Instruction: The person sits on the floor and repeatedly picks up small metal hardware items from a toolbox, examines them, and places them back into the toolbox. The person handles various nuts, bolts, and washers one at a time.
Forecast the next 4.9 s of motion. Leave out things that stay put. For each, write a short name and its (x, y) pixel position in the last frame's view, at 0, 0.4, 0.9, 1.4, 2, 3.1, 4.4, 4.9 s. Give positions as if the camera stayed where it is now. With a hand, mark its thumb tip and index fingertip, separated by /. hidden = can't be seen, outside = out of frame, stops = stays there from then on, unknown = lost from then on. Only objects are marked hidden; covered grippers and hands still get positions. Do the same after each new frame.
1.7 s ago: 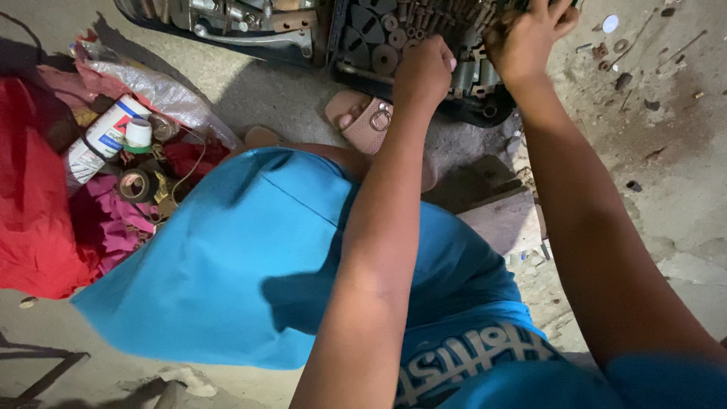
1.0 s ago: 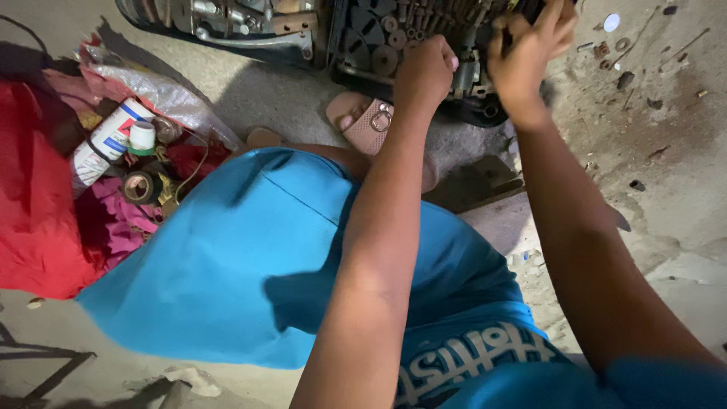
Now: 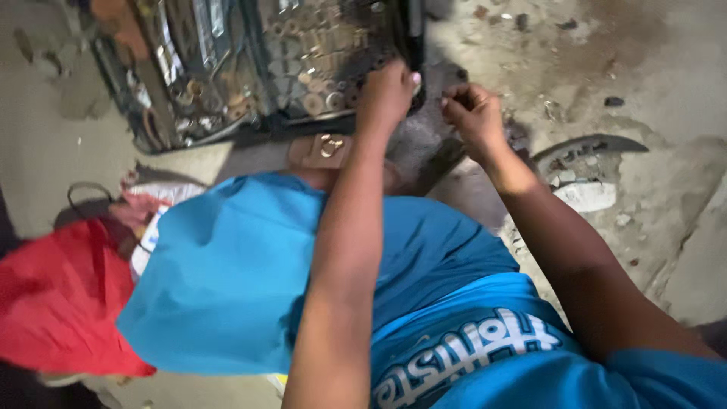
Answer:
small metal bolt: (444, 100) (477, 115) (467, 107) (444, 98) (295, 89) hidden hidden hidden
left hand: (417, 78)/(407, 81) (429, 104)/(426, 98) (449, 105)/(439, 99) (435, 94)/(428, 91) (303, 88)/(302, 89) (274, 104)/(276, 105) (384, 57)/(377, 62) (373, 50)/(367, 58)
right hand: (444, 100)/(445, 95) (477, 121)/(481, 121) (476, 115)/(478, 105) (447, 103)/(449, 92) (304, 89)/(288, 73) (260, 63)/(248, 66) unknown

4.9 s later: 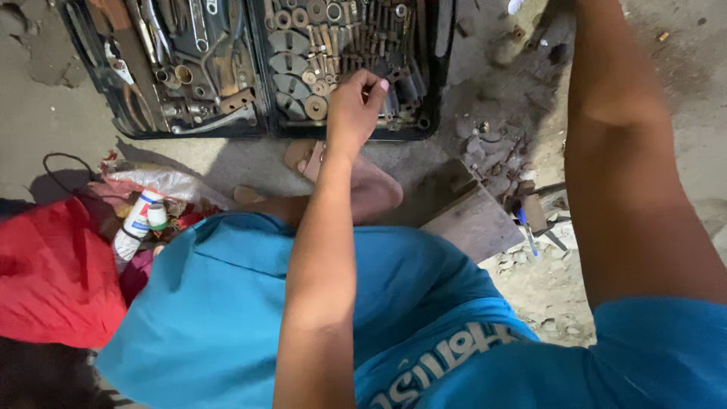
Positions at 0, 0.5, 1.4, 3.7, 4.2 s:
dark curved metal piece: hidden hidden (544, 158) hidden (419, 165)
left hand: (385, 84)/(378, 90) (420, 91)/(411, 94) (435, 129)/(424, 124) (274, 95)/(284, 99) (372, 104)/(362, 111)
right hand: (571, 3)/outside (620, 88)/(626, 84) (546, 144)/(549, 140) (283, 73)/(265, 66) (415, 162)/(410, 153)

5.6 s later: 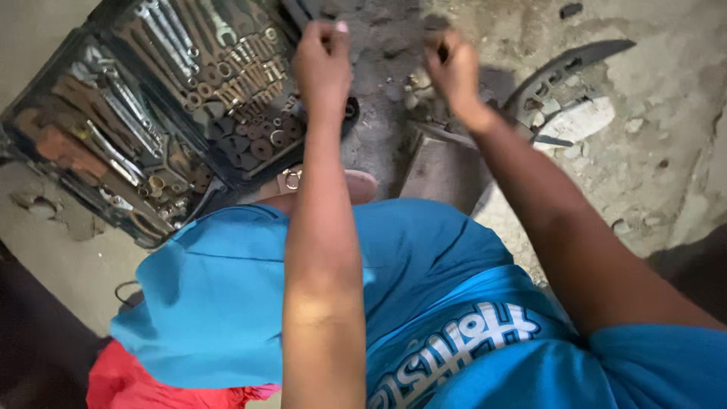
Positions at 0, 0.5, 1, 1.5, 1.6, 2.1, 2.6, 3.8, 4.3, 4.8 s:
short metal socket: hidden hidden hidden hidden hidden hidden hidden (455, 108) (466, 96) (419, 114)
left hand: (343, 22)/(336, 39) (308, 48)/(306, 61) (351, 52)/(351, 63) (367, 51)/(367, 56) (351, 55)/(351, 53) (348, 60)/(347, 65) (349, 61)/(348, 63) (350, 70)/(350, 64) (427, 94)/(427, 73) (412, 94)/(407, 90)

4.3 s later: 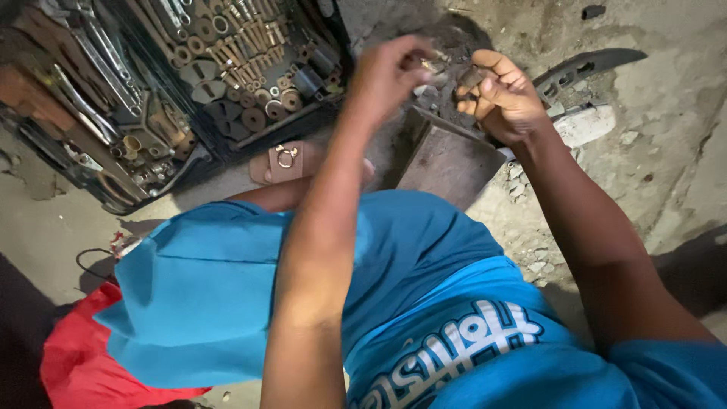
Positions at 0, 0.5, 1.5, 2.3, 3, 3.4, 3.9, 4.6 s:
short metal socket: (470, 80) (420, 94) (322, 84) (252, 97) (211, 105) (190, 99) (187, 101) (182, 103)
left hand: (432, 73)/(434, 49) (414, 72)/(409, 66) (292, 35)/(284, 28) (193, 17)/(196, 4) (150, 22)/(176, 3) (143, 22)/(169, 3) (134, 26)/(163, 8) (136, 24)/(165, 7)
right hand: (483, 82)/(476, 61) (437, 86)/(426, 70) (321, 59)/(308, 60) (222, 115)/(214, 103) (215, 112)/(204, 106) (209, 109)/(194, 110) (197, 124)/(180, 119) (202, 112)/(190, 105)

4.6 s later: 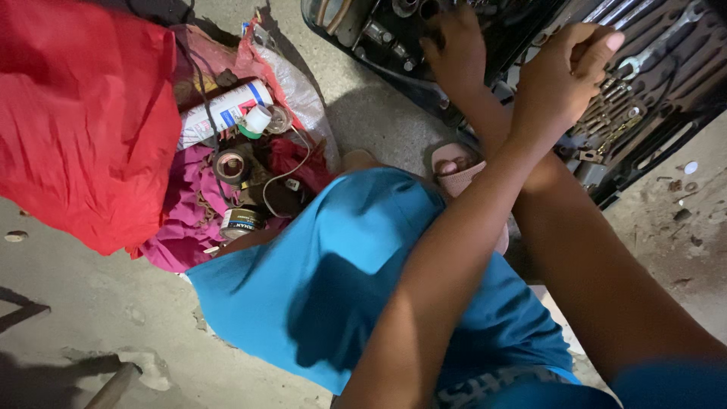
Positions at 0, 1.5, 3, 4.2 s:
left hand: (619, 46)/(608, 45) (606, 56)/(597, 44) (568, 79)/(568, 59) (626, 234)/(631, 228)
right hand: (425, 39)/(434, 24) (424, 40)/(440, 6) (439, 42)/(451, 18) (545, 258)/(560, 259)

